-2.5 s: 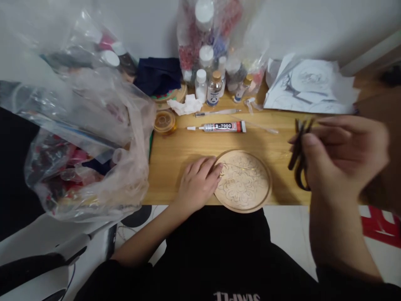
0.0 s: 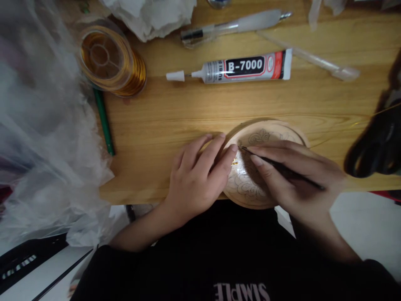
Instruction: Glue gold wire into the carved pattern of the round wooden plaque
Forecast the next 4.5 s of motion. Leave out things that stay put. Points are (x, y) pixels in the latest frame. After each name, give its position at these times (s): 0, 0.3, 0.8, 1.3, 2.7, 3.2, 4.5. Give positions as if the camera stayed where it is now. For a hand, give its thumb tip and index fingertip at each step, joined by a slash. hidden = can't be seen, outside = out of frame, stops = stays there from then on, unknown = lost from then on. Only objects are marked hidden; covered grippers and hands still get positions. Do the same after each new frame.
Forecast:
black tweezers: (283, 170) (285, 171) (289, 170) (295, 170) (297, 171) (285, 172) (311, 152)
round wooden plaque: (263, 164) (264, 165) (266, 168) (272, 173) (265, 167) (266, 166) (270, 154)
strand of gold wire: (239, 148) (239, 149) (237, 149) (242, 152) (244, 149) (241, 147) (249, 137)
left hand: (224, 164)/(236, 147) (224, 165)/(235, 147) (222, 169)/(223, 171) (228, 173)/(242, 172) (239, 177)/(237, 148) (237, 175)/(236, 147) (249, 166)/(237, 140)
right hand: (255, 162)/(247, 153) (254, 163)/(249, 152) (256, 162)/(252, 153) (257, 162)/(255, 153) (261, 162)/(257, 154) (256, 161)/(250, 154) (268, 146)/(266, 141)

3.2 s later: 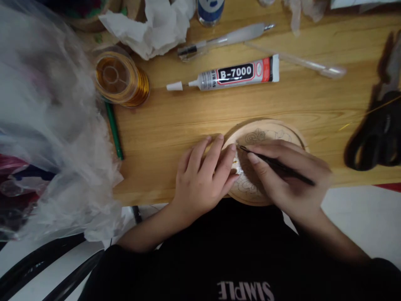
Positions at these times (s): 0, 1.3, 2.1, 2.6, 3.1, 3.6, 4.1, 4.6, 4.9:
black tweezers: (277, 166) (294, 144) (290, 140) (285, 143) (279, 152) (295, 155) (291, 153) (295, 149) (294, 152)
round wooden plaque: (263, 162) (266, 151) (274, 140) (272, 137) (274, 139) stops
strand of gold wire: (237, 146) (244, 136) (244, 130) (242, 132) (243, 133) (248, 136) (245, 135) (245, 132) (247, 134)
left hand: (236, 173)/(234, 147) (247, 164)/(234, 140) (256, 158)/(236, 133) (253, 157)/(238, 132) (248, 156)/(238, 132) (253, 158)/(239, 134) (241, 164)/(238, 134) (240, 175)/(237, 131) (240, 173)/(239, 130)
right hand: (252, 158)/(245, 151) (261, 143)/(258, 138) (259, 137)/(252, 132) (256, 139)/(248, 134) (254, 144)/(247, 139) (263, 149)/(260, 140) (261, 148)/(256, 142) (264, 147)/(260, 140) (264, 149)/(261, 140)

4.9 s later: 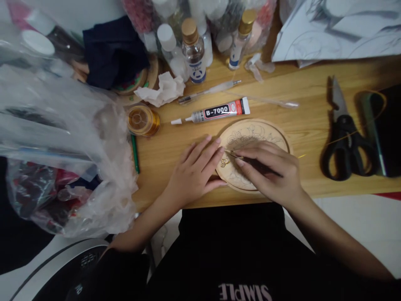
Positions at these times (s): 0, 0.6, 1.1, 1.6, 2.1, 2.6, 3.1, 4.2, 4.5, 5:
black tweezers: (257, 165) (259, 168) (269, 164) (267, 162) (267, 163) (258, 169) (260, 164) (254, 162) (257, 157) (252, 153)
left hand: (228, 183)/(224, 149) (228, 184)/(223, 150) (240, 184)/(230, 153) (234, 182)/(226, 151) stops
right hand: (239, 163)/(233, 156) (242, 165)/(237, 159) (250, 161)/(245, 156) (247, 159)/(242, 153) (248, 160)/(243, 153) (238, 163)/(235, 156) (239, 155)/(238, 154) (237, 159)/(230, 153) (238, 156)/(231, 152) (238, 158)/(224, 153)

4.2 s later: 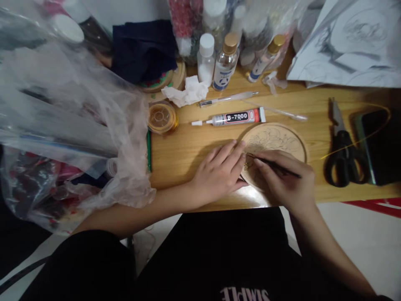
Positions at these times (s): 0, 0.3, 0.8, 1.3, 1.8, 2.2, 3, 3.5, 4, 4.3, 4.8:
black tweezers: (276, 166) (280, 160) (278, 156) (272, 160) (282, 159) (289, 168) (285, 161) stops
right hand: (256, 162)/(251, 157) (259, 160)/(253, 155) (261, 161)/(249, 155) (267, 160)/(245, 167) (266, 163)/(254, 154) (266, 165)/(262, 154) (264, 157)/(264, 148) (264, 158)/(265, 149) (264, 158)/(265, 148) (265, 159)/(263, 150) (263, 160)/(259, 152)

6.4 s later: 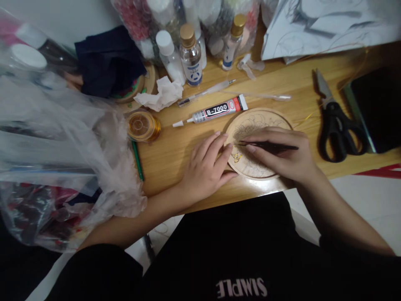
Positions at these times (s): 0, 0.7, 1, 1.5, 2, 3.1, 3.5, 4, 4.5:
black tweezers: (269, 145) (269, 146) (267, 147) (264, 149) (263, 150) (265, 152) (263, 156) stops

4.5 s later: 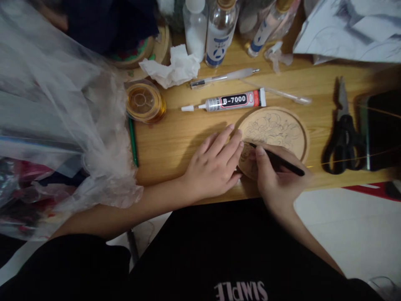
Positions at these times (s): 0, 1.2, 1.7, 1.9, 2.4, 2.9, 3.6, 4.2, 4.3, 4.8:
black tweezers: (278, 160) (279, 160) (287, 160) (285, 160) (277, 159) (278, 159) (278, 159) (279, 159) stops
right hand: (258, 150)/(255, 146) (260, 151)/(258, 145) (263, 150)/(263, 144) (262, 152)/(262, 143) (256, 153)/(254, 144) (257, 151)/(255, 145) stops

